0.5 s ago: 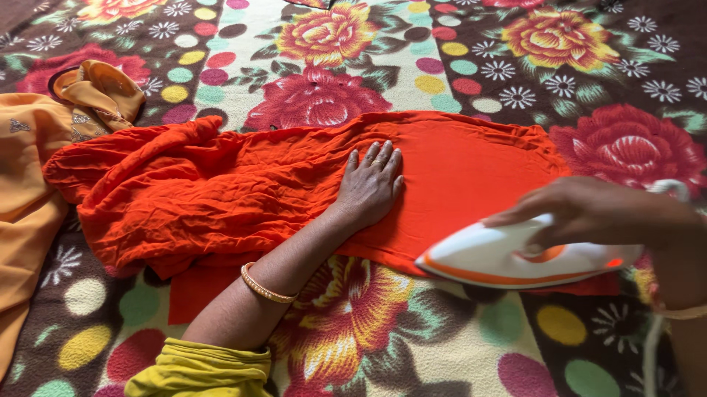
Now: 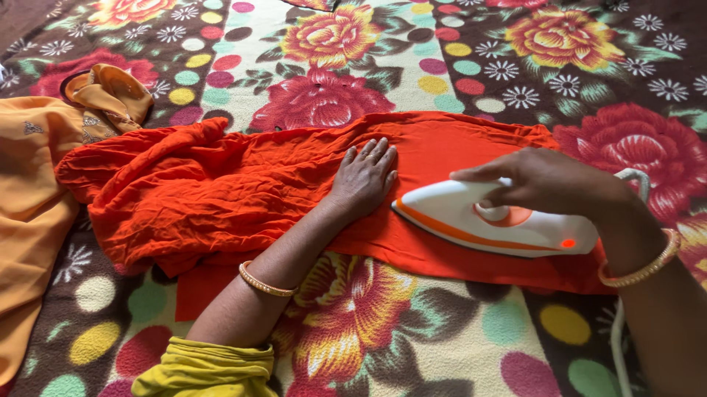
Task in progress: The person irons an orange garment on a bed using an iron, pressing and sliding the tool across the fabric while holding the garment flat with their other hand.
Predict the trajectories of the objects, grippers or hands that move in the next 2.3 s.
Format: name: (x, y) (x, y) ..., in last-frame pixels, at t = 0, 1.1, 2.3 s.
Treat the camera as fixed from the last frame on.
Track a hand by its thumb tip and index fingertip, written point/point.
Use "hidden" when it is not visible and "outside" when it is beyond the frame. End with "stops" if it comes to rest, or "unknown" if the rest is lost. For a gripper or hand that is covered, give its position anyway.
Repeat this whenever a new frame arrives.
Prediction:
left hand: (393, 173)/(391, 145) (393, 172)/(390, 144) (370, 161)/(367, 138)
right hand: (472, 211)/(447, 177) (491, 224)/(462, 194) (476, 200)/(457, 175)

